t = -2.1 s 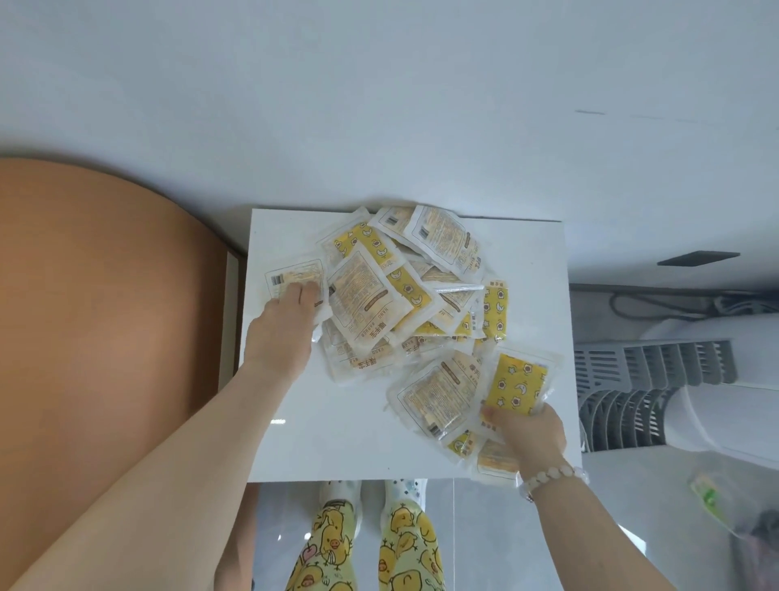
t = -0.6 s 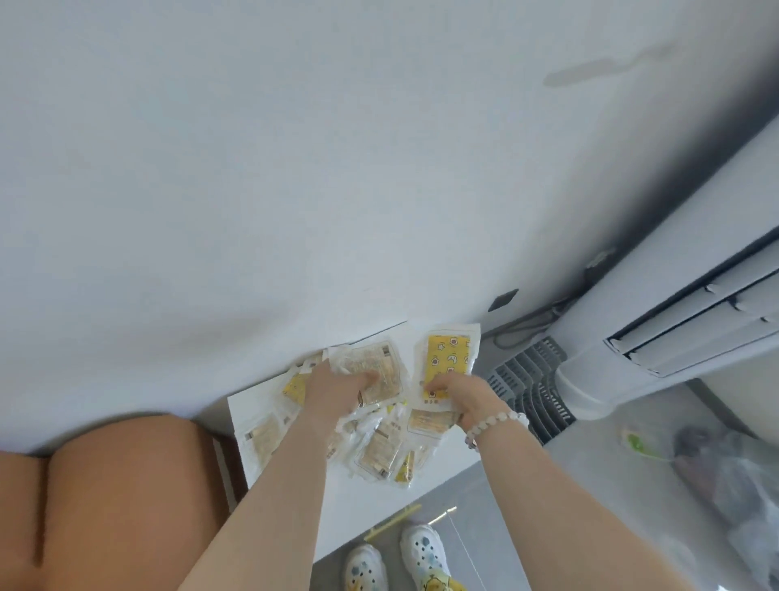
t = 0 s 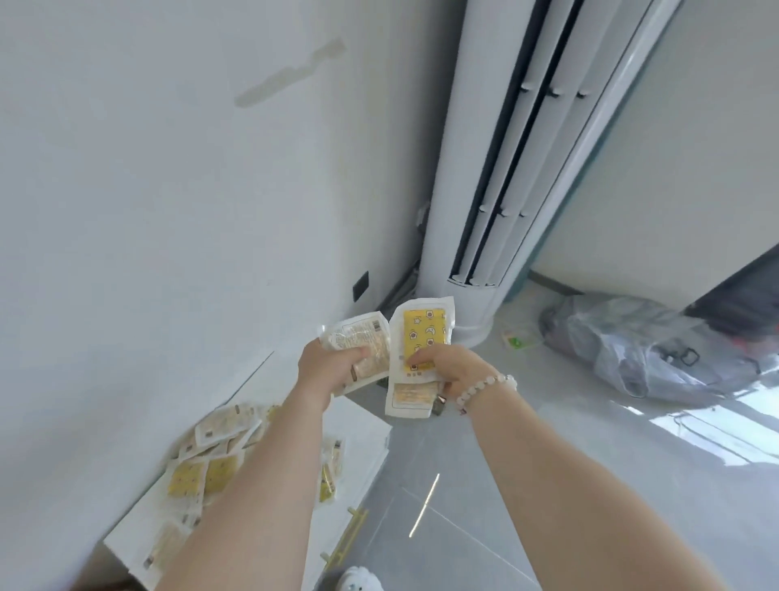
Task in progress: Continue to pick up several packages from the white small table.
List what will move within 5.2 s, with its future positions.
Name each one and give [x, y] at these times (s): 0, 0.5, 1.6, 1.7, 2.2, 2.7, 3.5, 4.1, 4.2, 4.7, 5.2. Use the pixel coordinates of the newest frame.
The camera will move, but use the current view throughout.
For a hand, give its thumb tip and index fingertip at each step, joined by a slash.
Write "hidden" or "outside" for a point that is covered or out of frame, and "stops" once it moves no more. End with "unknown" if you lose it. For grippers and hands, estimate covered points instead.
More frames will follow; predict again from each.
beige snack packets: [360, 349] [554, 369] outside outside outside hidden hidden hidden hidden hidden hidden
yellow and beige snack packets: [420, 351] [653, 407] outside outside outside hidden hidden hidden hidden hidden hidden
left hand: [368, 346]/[355, 342] [584, 378]/[556, 367] outside outside outside unknown
right hand: [402, 366]/[405, 356] [608, 412]/[600, 401] outside outside outside unknown

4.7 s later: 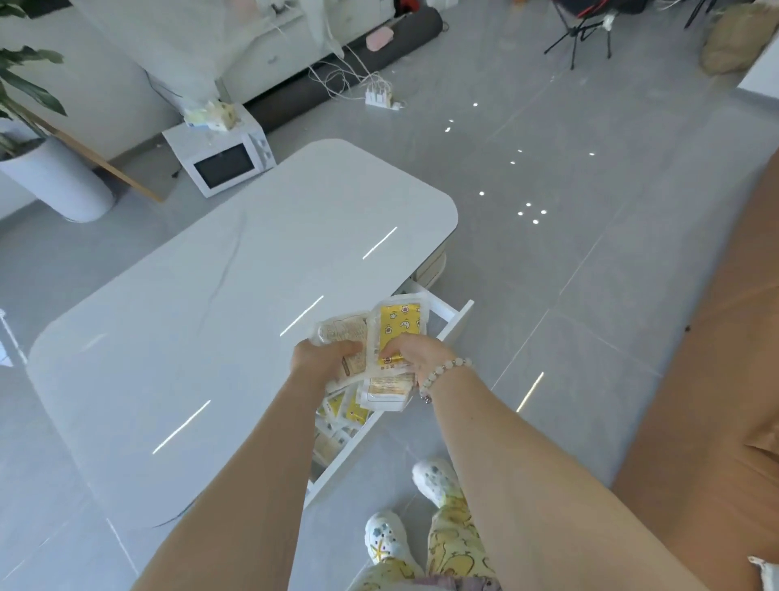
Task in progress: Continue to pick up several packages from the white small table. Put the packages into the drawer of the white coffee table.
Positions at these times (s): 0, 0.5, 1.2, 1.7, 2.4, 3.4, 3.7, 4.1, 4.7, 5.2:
beige snack packets: [344, 345] [329, 360] [323, 393] [331, 391] [318, 378] hidden hidden hidden hidden hidden
yellow and beige snack packets: [397, 345] [367, 353] [346, 381] [353, 376] [332, 361] hidden hidden hidden hidden hidden
left hand: [360, 341]/[340, 345] [339, 366]/[330, 375] [330, 392]/[321, 403] [335, 392]/[319, 403] [284, 373]/[279, 371] outside outside unknown
right hand: [375, 358]/[388, 356] [360, 368]/[372, 369] [347, 384]/[353, 382] [355, 377]/[363, 354] [294, 338]/[292, 338] outside outside unknown

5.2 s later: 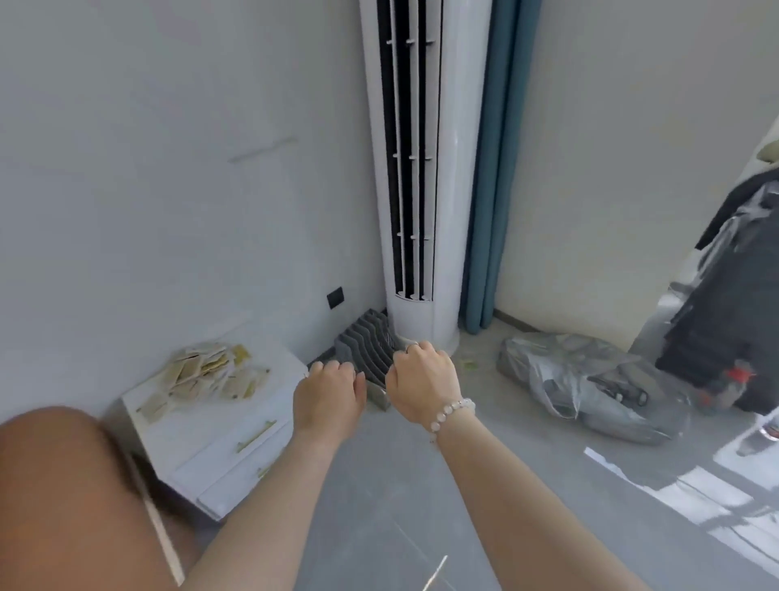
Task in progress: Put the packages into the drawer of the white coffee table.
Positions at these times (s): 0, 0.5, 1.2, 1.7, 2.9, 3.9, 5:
white and beige snack packets: [152, 408] [152, 408] [152, 408] [152, 408] [152, 408] [155, 422] [159, 434]
left hand: [359, 365]/[349, 377] [212, 372]/[208, 385] [124, 329]/[122, 345] [116, 335]/[114, 350] [157, 381]/[124, 383] [173, 416]/[147, 412] [160, 430]/[150, 436]
right hand: [393, 354]/[399, 362] [246, 351]/[258, 359] [164, 315]/[181, 324] [152, 308]/[164, 316] [228, 366]/[253, 353] [222, 390]/[249, 398] [239, 377]/[240, 371]

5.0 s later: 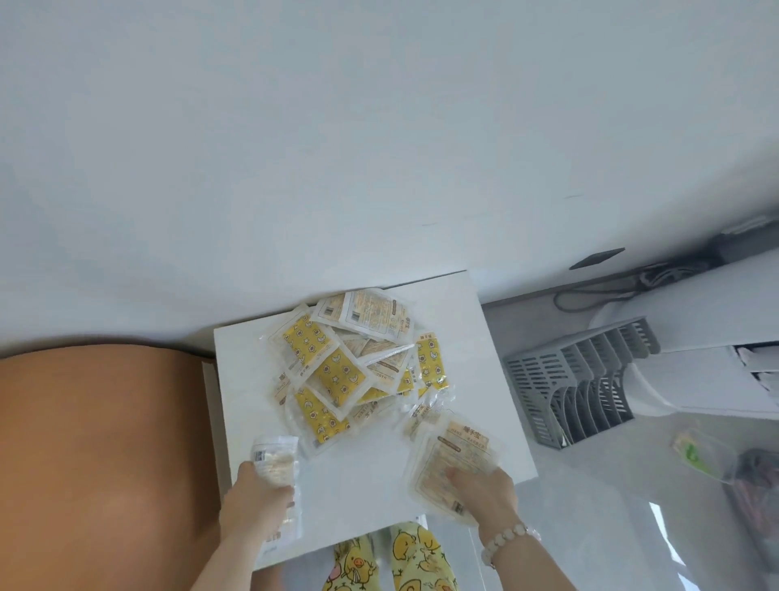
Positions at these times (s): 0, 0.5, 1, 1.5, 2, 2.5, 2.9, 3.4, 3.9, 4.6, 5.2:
white and beige snack packets: [278, 485] [354, 400] [442, 299] [630, 364] outside hidden hidden hidden hidden hidden hidden
stack of beige snack packets: [450, 468] [518, 363] [649, 294] outside outside hidden hidden hidden hidden hidden hidden
left hand: [281, 490]/[264, 479] [396, 388]/[365, 371] [500, 292]/[470, 273] [681, 389]/[667, 361] outside unknown
right hand: [452, 474]/[464, 478] [522, 361]/[532, 368] [693, 317]/[675, 318] outside outside unknown

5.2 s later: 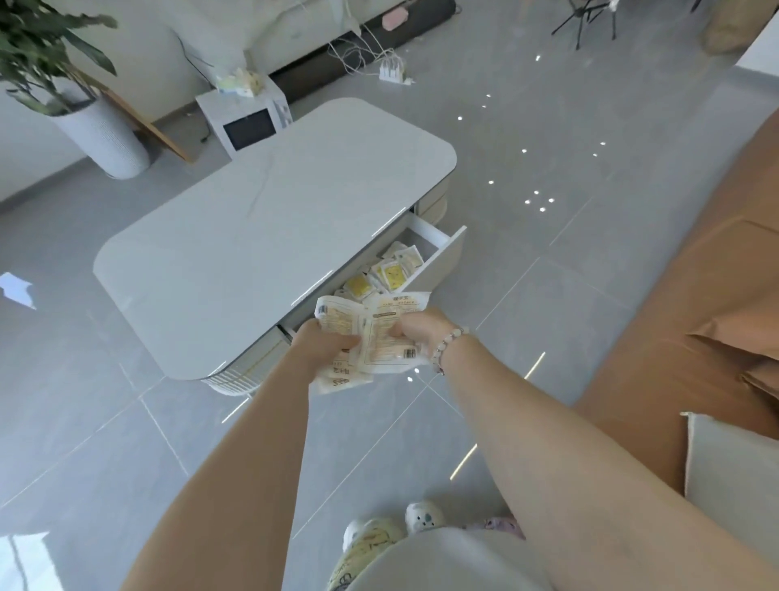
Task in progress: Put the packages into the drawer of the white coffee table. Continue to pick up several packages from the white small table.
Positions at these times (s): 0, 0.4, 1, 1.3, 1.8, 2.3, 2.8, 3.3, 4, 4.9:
white and beige snack packets: [341, 341] [348, 280] [329, 223] [337, 254] [334, 290] [323, 325] [324, 320] [315, 312] [315, 312] hidden
stack of beige snack packets: [394, 331] [392, 261] [353, 189] [357, 211] [343, 259] [328, 293] [322, 290] [322, 282] [322, 282] hidden
left hand: [368, 339]/[350, 330] [364, 289]/[356, 282] [347, 239]/[338, 240] [351, 275]/[343, 275] [342, 304]/[331, 305] [331, 330]/[320, 337] [331, 326]/[306, 331] [333, 324]/[310, 318] [233, 184]/[229, 189] outside
right hand: [390, 329]/[400, 324] [394, 286]/[400, 287] [370, 236]/[378, 244] [369, 266]/[383, 273] [355, 295]/[359, 294] [340, 318]/[337, 310] [346, 324]/[341, 308] [355, 312]/[348, 306] [252, 160]/[245, 163] outside

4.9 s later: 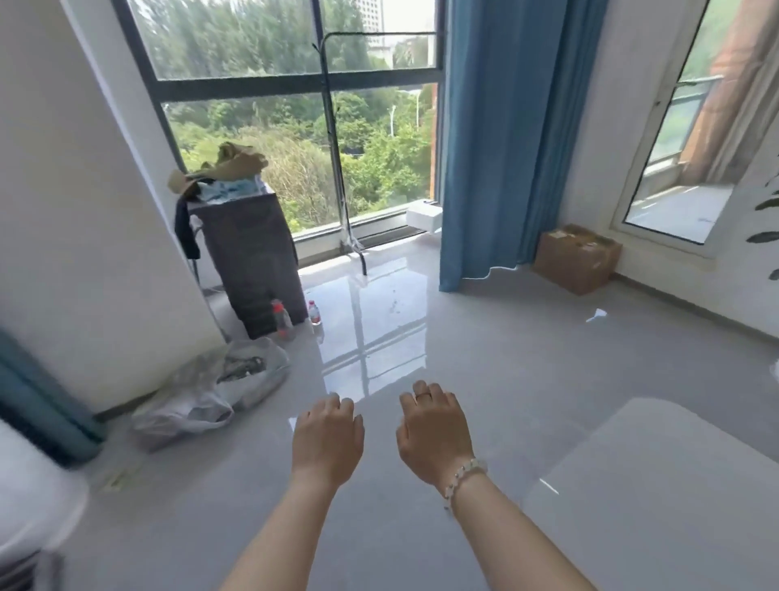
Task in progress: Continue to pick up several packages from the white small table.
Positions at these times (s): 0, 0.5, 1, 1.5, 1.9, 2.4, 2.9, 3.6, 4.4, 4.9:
left hand: [356, 448]/[347, 439] [105, 479]/[98, 490] outside outside outside unknown
right hand: [407, 452]/[411, 428] [170, 482]/[172, 462] outside outside outside unknown

